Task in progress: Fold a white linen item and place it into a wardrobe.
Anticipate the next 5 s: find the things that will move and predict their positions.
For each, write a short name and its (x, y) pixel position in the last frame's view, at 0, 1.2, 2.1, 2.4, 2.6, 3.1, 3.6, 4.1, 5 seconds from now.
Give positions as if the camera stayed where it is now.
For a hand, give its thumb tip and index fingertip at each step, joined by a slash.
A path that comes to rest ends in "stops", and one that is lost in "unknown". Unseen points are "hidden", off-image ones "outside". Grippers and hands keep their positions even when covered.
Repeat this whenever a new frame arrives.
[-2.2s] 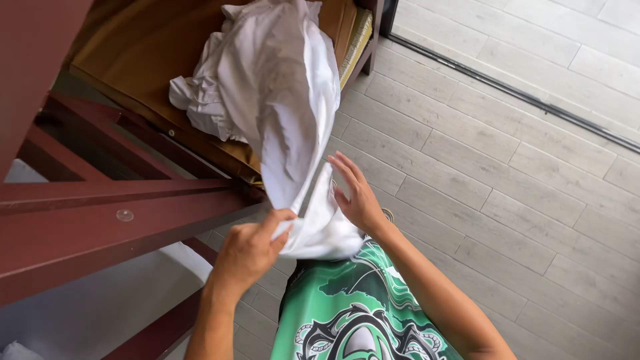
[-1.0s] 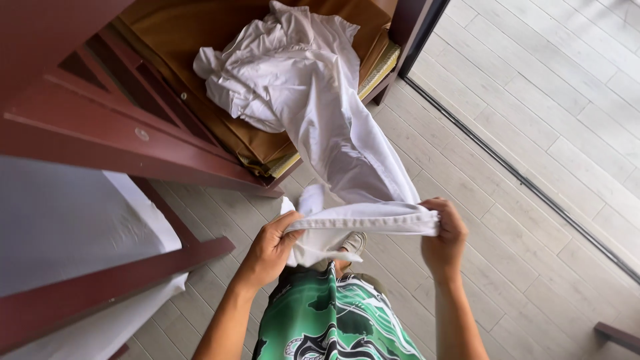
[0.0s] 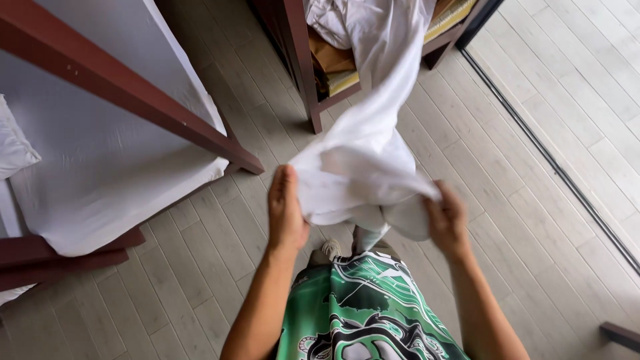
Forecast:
white linen sheet: (362, 160) outside outside outside outside outside outside outside (260, 319)
left hand: (289, 164)/(302, 173) outside (220, 321)/(225, 316) outside outside outside outside outside unknown
right hand: (423, 195)/(421, 188) outside outside outside outside outside outside outside (416, 352)/(418, 346)

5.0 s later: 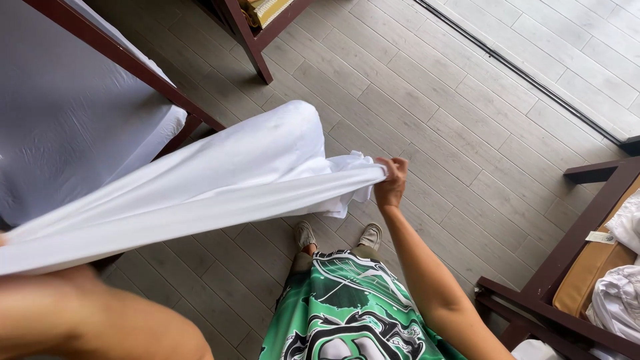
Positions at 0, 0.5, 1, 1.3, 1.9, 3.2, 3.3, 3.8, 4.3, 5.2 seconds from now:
white linen sheet: (235, 180) (239, 199) (369, 197) (363, 205) (314, 209) (333, 228) (334, 228) (333, 231) (330, 231) (337, 222)
right hand: (379, 171)/(377, 161) (436, 172)/(432, 156) (369, 184)/(352, 165) (384, 171)/(374, 164) (451, 175)/(447, 168) (356, 261)/(351, 264) (359, 261)/(358, 265) (362, 258)/(364, 262) (338, 219)/(330, 199) (348, 180)/(343, 178)

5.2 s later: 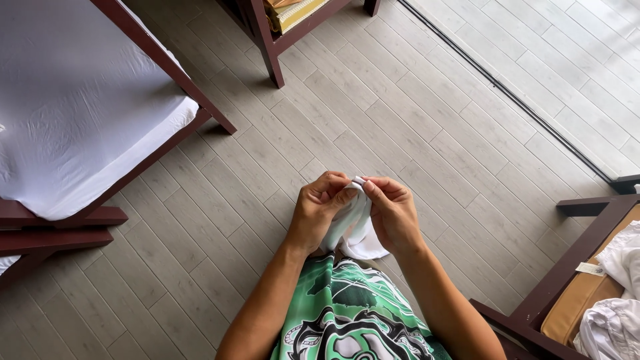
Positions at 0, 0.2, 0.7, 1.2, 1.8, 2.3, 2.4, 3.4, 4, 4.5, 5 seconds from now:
white linen sheet: (353, 222) (352, 221) (352, 225) (343, 197) (296, 170) (263, 147) (261, 142) (279, 162) (291, 156) (296, 141) (313, 141)
left hand: (358, 190)/(357, 189) (358, 187)/(352, 183) (361, 189)/(362, 176) (318, 146)/(311, 144) (128, 113)/(133, 112) (11, 109)/(25, 105) outside/(11, 103) (39, 98)/(53, 100) (50, 94)/(61, 96) (42, 84)/(53, 85) (54, 83)/(61, 83)
right hand: (367, 183)/(362, 181) (365, 181)/(362, 178) (362, 185)/(360, 180) (358, 184)/(356, 169) (426, 152)/(415, 150) (425, 116)/(429, 108) (421, 125)/(425, 111) (465, 144)/(457, 133) (485, 144)/(480, 127) (512, 109)/(522, 97) (567, 106)/(556, 93)

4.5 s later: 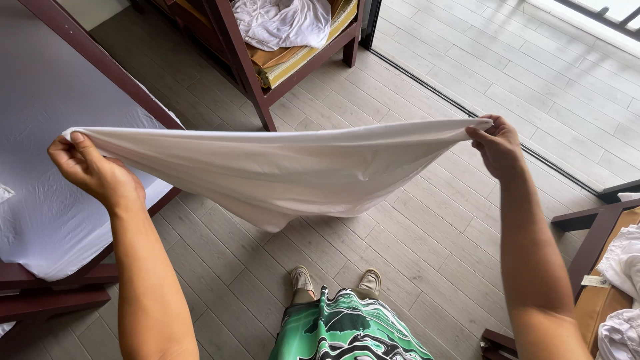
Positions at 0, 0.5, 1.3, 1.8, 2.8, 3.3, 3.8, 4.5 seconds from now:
white linen sheet: (285, 172) (300, 170) (363, 174) (388, 153) (428, 166) (409, 149) (367, 171) (379, 199)
left hand: (74, 139)/(81, 140) (82, 139)/(87, 138) (143, 112)/(141, 106) (236, 64)/(244, 62) outside outside outside/(276, 22) (508, 112)/(519, 120)
right hand: (471, 131)/(479, 120) (516, 123)/(504, 114) outside/(627, 109) outside outside outside outside (524, 136)/(510, 133)

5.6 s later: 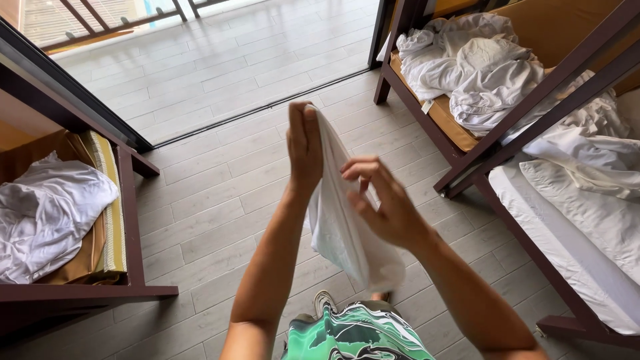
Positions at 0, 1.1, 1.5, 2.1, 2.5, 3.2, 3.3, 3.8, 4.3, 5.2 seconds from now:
white linen sheet: (342, 210) (311, 175) (347, 175) (357, 198) (365, 216) (411, 233) (429, 225) (425, 226) (431, 219) (317, 300)
left hand: (309, 110)/(319, 112) (183, 130)/(195, 130) (211, 136)/(224, 133) (319, 157)/(321, 138) (352, 203)/(338, 189) (337, 257)/(334, 252) (339, 263)/(336, 258) (351, 264)/(350, 252) (345, 251)/(345, 241) (299, 288)/(305, 282)
right hand: (346, 195)/(343, 176) (430, 148)/(447, 146) (464, 141)/(476, 143) (405, 183)/(438, 125) (377, 189)/(386, 190) (472, 193)/(473, 183) (484, 188)/(487, 178) (469, 210)/(467, 205) (479, 198)/(478, 185) (374, 269)/(364, 287)

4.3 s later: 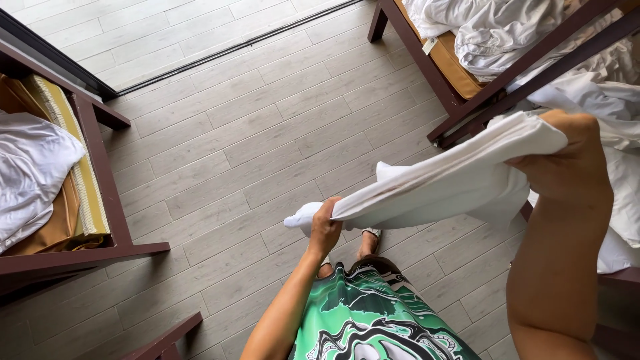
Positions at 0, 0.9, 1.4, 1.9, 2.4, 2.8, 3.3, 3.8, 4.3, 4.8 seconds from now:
white linen sheet: (445, 182) (315, 259) (303, 224) (328, 258) (345, 207) (333, 195) (359, 285) outside outside outside
left hand: (344, 212)/(344, 201) (297, 253)/(303, 245) (248, 249)/(244, 237) (277, 278)/(273, 272) (275, 200)/(267, 192) (257, 223)/(245, 216) (321, 342)/(309, 343) outside outside outside
right hand: (513, 163)/(514, 148) (371, 224)/(359, 241) (391, 210)/(391, 208) (401, 265)/(402, 259) (427, 179)/(421, 182) (417, 198)/(410, 204) (405, 224)/(393, 217) (361, 303)/(332, 302) outside outside

